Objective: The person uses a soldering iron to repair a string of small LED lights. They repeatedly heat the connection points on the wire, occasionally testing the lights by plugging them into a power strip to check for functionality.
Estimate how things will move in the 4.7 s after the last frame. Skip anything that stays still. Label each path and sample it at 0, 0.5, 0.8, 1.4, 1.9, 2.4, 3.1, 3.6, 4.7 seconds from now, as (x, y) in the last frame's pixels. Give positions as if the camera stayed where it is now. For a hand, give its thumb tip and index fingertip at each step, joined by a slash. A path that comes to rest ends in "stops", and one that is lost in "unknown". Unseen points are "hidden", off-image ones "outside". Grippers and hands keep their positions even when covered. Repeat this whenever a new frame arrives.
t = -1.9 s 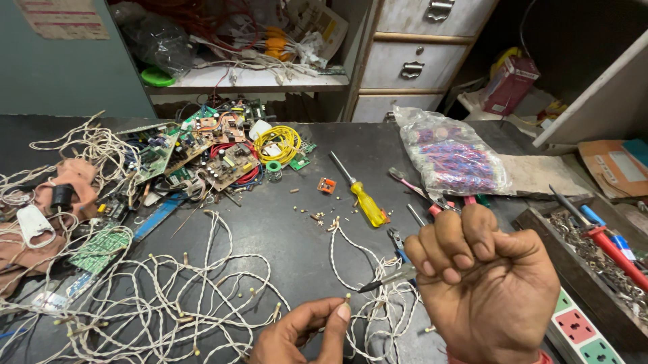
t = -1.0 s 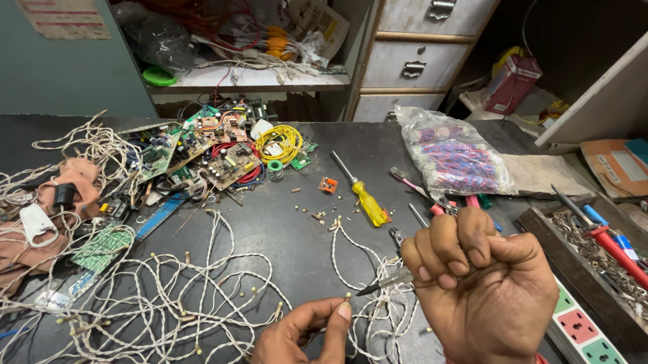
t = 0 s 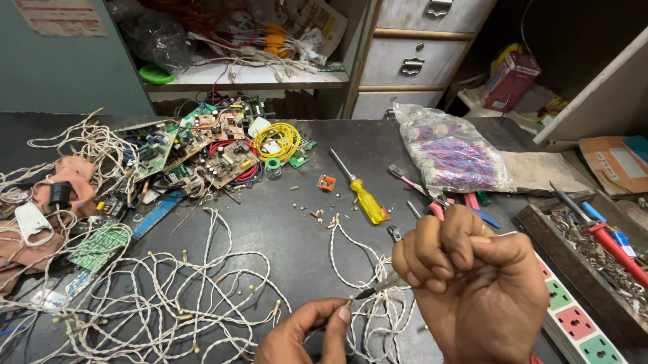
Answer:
clear-handled tester screwdriver: (395, 278) (397, 262) (431, 257) (398, 283) (397, 282) (404, 283) (409, 276) (438, 264) (411, 275)
right hand: (488, 240)/(471, 263) (458, 213)/(428, 220) (518, 208)/(498, 224) (352, 290)/(346, 284) (360, 285)/(355, 284) (365, 286)/(360, 290) (373, 280)/(368, 281) (554, 218)/(515, 234) (516, 236)/(483, 255)

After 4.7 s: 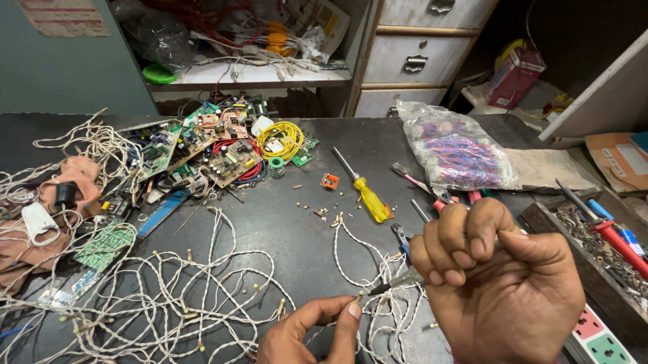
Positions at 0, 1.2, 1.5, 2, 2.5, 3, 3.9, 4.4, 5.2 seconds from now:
clear-handled tester screwdriver: (415, 273) (406, 256) (399, 267) (399, 273) (399, 280) (407, 273) (400, 285) (399, 274) (408, 262)
left hand: (353, 312)/(350, 302) (349, 322)/(342, 309) (351, 322)/(344, 311) (353, 325)/(346, 313) (354, 327)/(346, 315) (354, 320)/(345, 316) (354, 322)/(346, 311) (356, 327)/(348, 316) (350, 322)/(344, 309)
right hand: (522, 233)/(488, 252) (459, 210)/(438, 217) (460, 210)/(439, 224) (454, 214)/(438, 227) (463, 221)/(448, 240) (491, 218)/(479, 248) (483, 235)/(467, 265) (462, 217)/(443, 233) (466, 215)/(449, 221)

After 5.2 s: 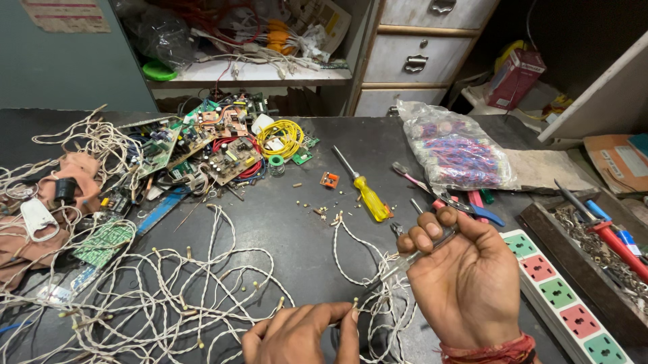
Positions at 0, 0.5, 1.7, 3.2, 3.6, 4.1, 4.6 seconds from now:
right hand: (464, 215)/(448, 220) (452, 215)/(440, 230) (458, 222)/(451, 225) (466, 216)/(462, 227) (462, 214)/(458, 225) (452, 213)/(444, 224) (468, 210)/(462, 217)

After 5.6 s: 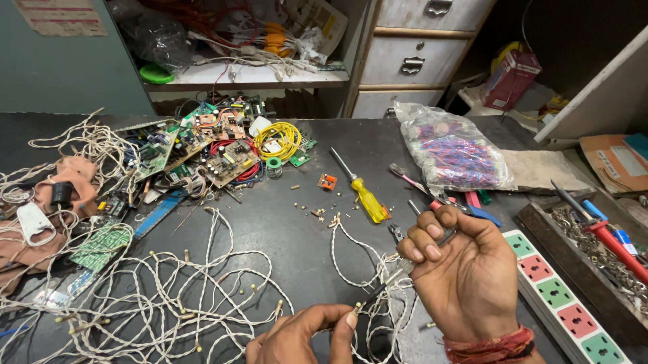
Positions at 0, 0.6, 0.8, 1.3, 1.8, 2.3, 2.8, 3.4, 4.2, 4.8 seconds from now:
right hand: (461, 212)/(453, 224) (463, 212)/(456, 222) (459, 213)/(453, 224) (454, 213)/(445, 224) (448, 213)/(436, 225) (457, 213)/(447, 226) (458, 212)/(447, 226) (458, 211)/(446, 226) (457, 216)/(447, 229) (467, 214)/(455, 231)

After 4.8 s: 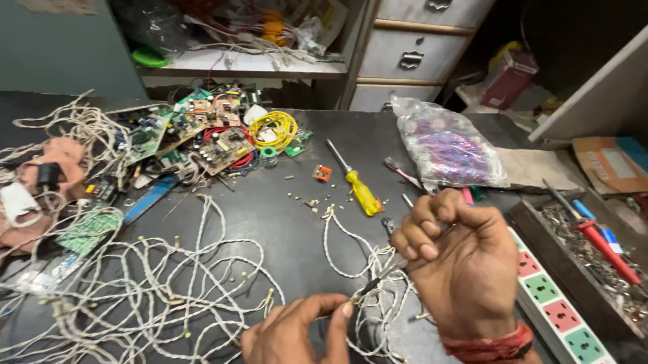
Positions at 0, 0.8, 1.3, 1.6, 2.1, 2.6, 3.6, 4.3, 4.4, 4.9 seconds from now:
clear-handled tester screwdriver: (401, 262) (407, 259) (281, 297) outside outside outside hidden (443, 262) (440, 261) (443, 294)
white twisted LED light string: (192, 288) (181, 298) (178, 297) (167, 306) (167, 312) (167, 310) (164, 309) (196, 292) (193, 290) (191, 294)
left hand: (349, 311)/(344, 297) (352, 310)/(348, 306) (365, 335)/(362, 319) (354, 330)/(351, 314) (350, 328)/(347, 314) (355, 323)/(351, 311) (353, 305)/(350, 292) (362, 298)/(358, 286) (363, 299)/(358, 288) (347, 284)/(338, 270)
right hand: (466, 204)/(453, 221) (469, 204)/(461, 231) (357, 220)/(348, 245) (120, 273)/(113, 299) (93, 281)/(89, 306) (84, 293)/(81, 317) unknown

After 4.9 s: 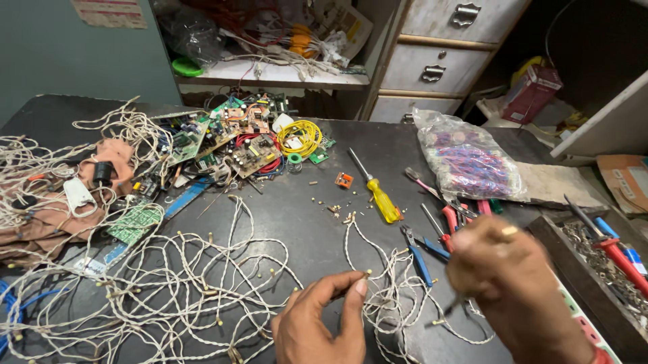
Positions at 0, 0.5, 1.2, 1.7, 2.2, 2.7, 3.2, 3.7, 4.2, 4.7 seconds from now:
clear-handled tester screwdriver: (458, 301) (444, 287) (432, 282) (343, 331) outside outside outside (412, 318) (403, 306) (409, 302)
white twisted LED light string: (219, 286) (220, 287) (202, 297) (147, 326) (201, 302) (172, 303) (187, 286) (215, 274) (234, 280) (228, 287)
left hand: (364, 286)/(355, 273) (357, 288)/(351, 272) (364, 287)/(356, 275) (379, 290)/(367, 277) (376, 324)/(361, 298) (284, 346)/(271, 324) outside/(247, 358) (271, 298)/(277, 310) (294, 290)/(271, 291) (340, 298)/(345, 276)
right hand: (467, 244)/(480, 266) (399, 278)/(397, 262) (387, 279)/(385, 264) (313, 342)/(320, 328) outside (286, 328)/(292, 347) (295, 287)/(307, 312) (359, 307)/(356, 286) (352, 300)/(345, 288) (365, 293)/(354, 280)

